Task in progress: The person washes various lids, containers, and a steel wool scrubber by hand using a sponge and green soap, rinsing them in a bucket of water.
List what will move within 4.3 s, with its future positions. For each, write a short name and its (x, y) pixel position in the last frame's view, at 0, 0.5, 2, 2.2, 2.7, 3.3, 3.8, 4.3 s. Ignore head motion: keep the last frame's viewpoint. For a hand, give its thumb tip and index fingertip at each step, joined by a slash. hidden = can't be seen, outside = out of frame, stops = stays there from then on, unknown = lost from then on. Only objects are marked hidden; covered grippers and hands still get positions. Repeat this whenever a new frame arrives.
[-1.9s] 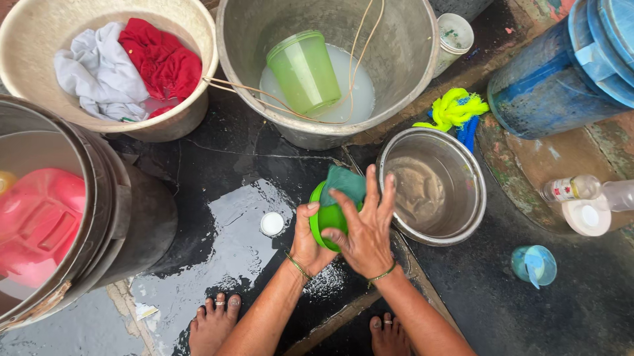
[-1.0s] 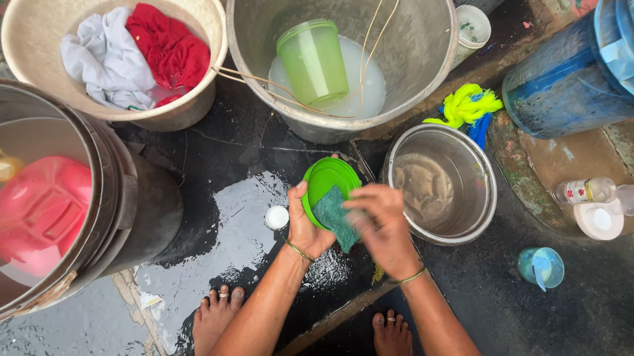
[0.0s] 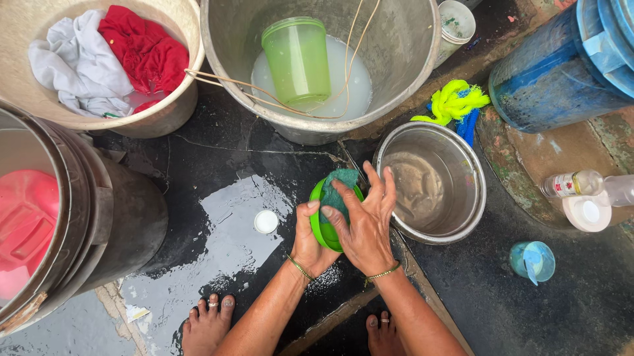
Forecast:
green plastic lid: (335, 215) (315, 205) (321, 195) (318, 199) (318, 191) (318, 210) (314, 218) (331, 216)
teal scouring pad: (339, 192) (333, 193) (347, 224) (351, 232) (323, 210) (342, 196) (334, 194) (330, 182)
left hand: (311, 202)/(348, 195) (296, 199)/(321, 168) (301, 180)/(305, 182) (307, 184)/(299, 188) (330, 215)/(327, 183) (336, 242)/(342, 220) (324, 245)/(338, 220) (334, 247)/(349, 219)
right hand: (324, 209)/(336, 184) (320, 231)/(335, 204) (326, 231)/(327, 202) (339, 234)/(339, 210) (321, 212)/(333, 183) (331, 198)/(329, 188) (324, 197)/(316, 192) (333, 190)/(315, 182)

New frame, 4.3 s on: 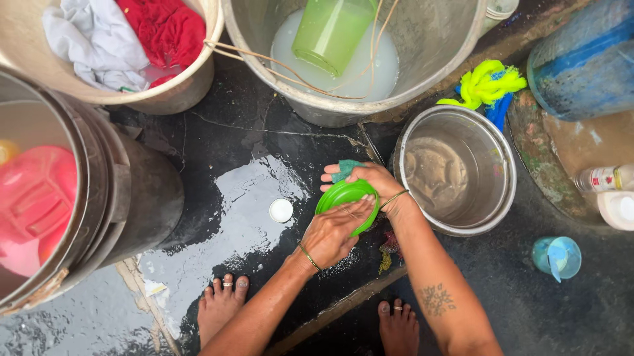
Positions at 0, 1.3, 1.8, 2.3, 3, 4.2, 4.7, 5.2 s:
green plastic lid: (347, 205) (344, 210) (325, 203) (346, 212) (329, 185) (315, 182) (311, 178) (320, 183)
teal scouring pad: (347, 170) (356, 176) (344, 199) (372, 182) (348, 218) (319, 185) (319, 189) (340, 176)
left hand: (349, 237)/(367, 209) (342, 236)/(365, 211) (335, 230)/(336, 216) (353, 238)/(371, 207) (332, 202)/(333, 183) (296, 177)/(315, 178) (289, 172)/(307, 167) (305, 178)/(325, 176)
right hand: (350, 178)/(331, 169) (355, 185)/(340, 171) (333, 200)/(345, 180) (361, 193)/(353, 171) (352, 184)/(336, 186) (321, 189)/(316, 175) (318, 188)/(317, 178) (342, 175)/(342, 164)

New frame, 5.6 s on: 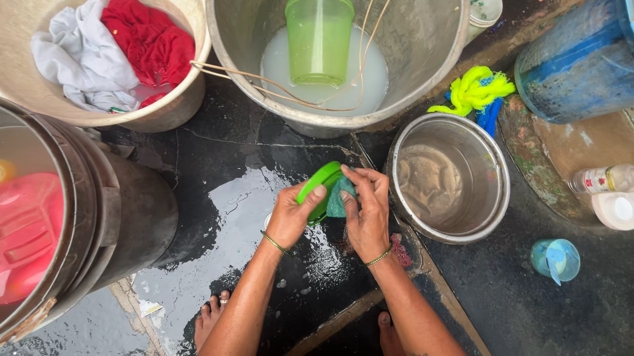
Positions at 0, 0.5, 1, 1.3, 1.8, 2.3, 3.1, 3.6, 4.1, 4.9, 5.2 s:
green plastic lid: (320, 192) (318, 189) (318, 192) (321, 186) (322, 192) (335, 201) (332, 190) (311, 187) (316, 190) (341, 216) (340, 215)
teal scouring pad: (341, 197) (343, 210) (378, 197) (381, 196) (352, 205) (357, 212) (334, 224) (375, 202) (368, 203) (376, 203) (371, 209)
left hand: (326, 192)/(333, 183) (304, 176)/(316, 179) (311, 183)/(316, 176) (317, 191)/(318, 176) (322, 197)/(325, 183) (313, 183)/(315, 183) (319, 186)/(312, 185) (304, 189)/(296, 173) (311, 194)/(304, 178) (344, 219)/(338, 202) (341, 219)/(336, 203)
right hand: (347, 192)/(345, 167) (350, 206)/(347, 193) (381, 190)/(378, 173) (383, 186)/(375, 175) (342, 210)/(345, 191) (344, 213)/(342, 200) (332, 224)/(329, 208) (383, 202)/(386, 186) (361, 199)/(362, 189) (370, 196)/(379, 191) (363, 206)/(372, 192)

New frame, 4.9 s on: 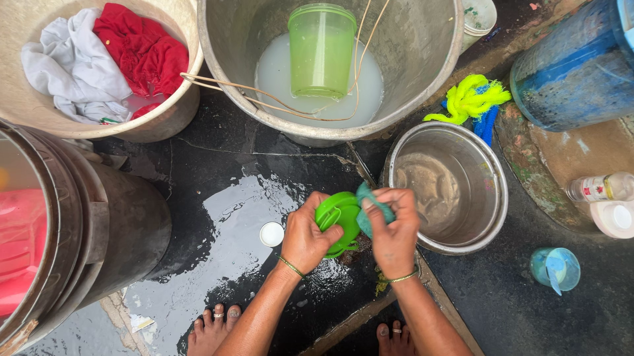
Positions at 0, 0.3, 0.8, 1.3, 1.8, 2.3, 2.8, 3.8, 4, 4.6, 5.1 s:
green plastic lid: (338, 223) (336, 222) (334, 216) (327, 209) (327, 215) (328, 214) (330, 215) (329, 212) (332, 228) (330, 215) (339, 221)
teal scouring pad: (372, 210) (367, 216) (352, 212) (348, 217) (351, 207) (357, 206) (352, 210) (360, 211) (349, 208) (347, 217) (360, 213)
left hand: (340, 227)/(334, 210) (338, 227)/(332, 210) (340, 226)/(332, 209) (332, 220)/(325, 203) (329, 223)/(324, 202) (331, 225)/(325, 205) (331, 225)/(327, 206) (328, 224)/(324, 205) (354, 241)/(340, 211) (334, 227)/(334, 207) (356, 243)/(345, 212)
right hand: (366, 203)/(375, 198) (359, 213)/(368, 199) (354, 216)/(351, 204) (351, 213)/(344, 198) (351, 206)/(346, 194) (352, 204)/(349, 195) (349, 207)/(346, 199) (352, 198)/(351, 191) (352, 210)/(348, 200) (346, 220)/(340, 208) (358, 215)/(358, 205)

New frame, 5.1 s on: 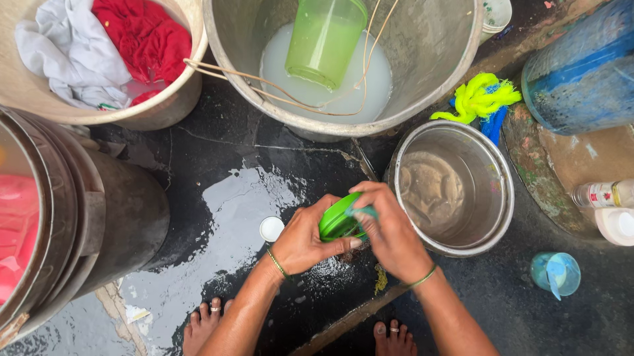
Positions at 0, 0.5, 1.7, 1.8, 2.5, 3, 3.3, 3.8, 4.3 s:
green plastic lid: (342, 219) (342, 205) (353, 224) (350, 225) (351, 200) (338, 201) (345, 207) (340, 211) (344, 200)
teal scouring pad: (364, 212) (370, 201) (370, 206) (366, 208) (399, 194) (372, 206) (381, 201) (374, 211) (390, 197)
left hand: (358, 243)/(348, 210) (341, 226)/(340, 211) (355, 242)/(359, 216) (355, 234)/(354, 216) (349, 214)/(349, 198) (338, 225)/(337, 198) (338, 227)/(337, 205) (337, 229)/(339, 203) (332, 212)/(336, 192)
right hand: (361, 213)/(362, 203) (370, 194)/(370, 182) (369, 205)/(368, 194) (365, 211)/(363, 196) (397, 182)/(400, 175) (367, 196)/(366, 186) (378, 191)/(377, 182) (372, 192)/(372, 187) (389, 183)/(391, 179)

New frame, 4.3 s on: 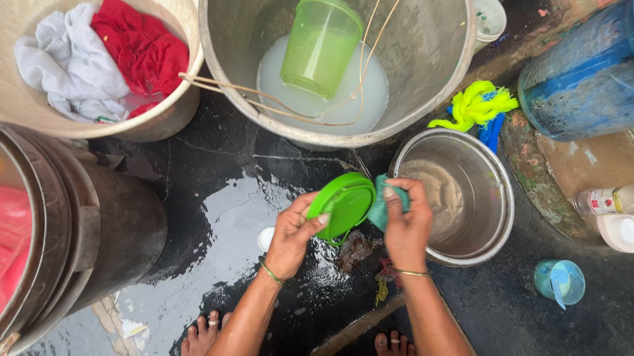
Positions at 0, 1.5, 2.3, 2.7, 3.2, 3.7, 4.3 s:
green plastic lid: (342, 206) (311, 201) (347, 226) (339, 217) (335, 214) (328, 209) (325, 216)
teal scouring pad: (387, 202) (348, 228) (394, 202) (378, 212) (372, 208) (367, 206) (359, 218)
left hand: (330, 219)/(333, 198) (306, 202)/(293, 189) (338, 232)/(341, 210) (336, 226)/(333, 206) (333, 224)/(328, 204) (324, 219)/(321, 201) (326, 224)/(319, 208)
right hand: (386, 189)/(388, 184) (336, 223)/(340, 205) (390, 191)/(397, 185) (368, 209)/(373, 197) (365, 204)/(363, 189) (362, 205)/(360, 194) (354, 210)/(353, 201)

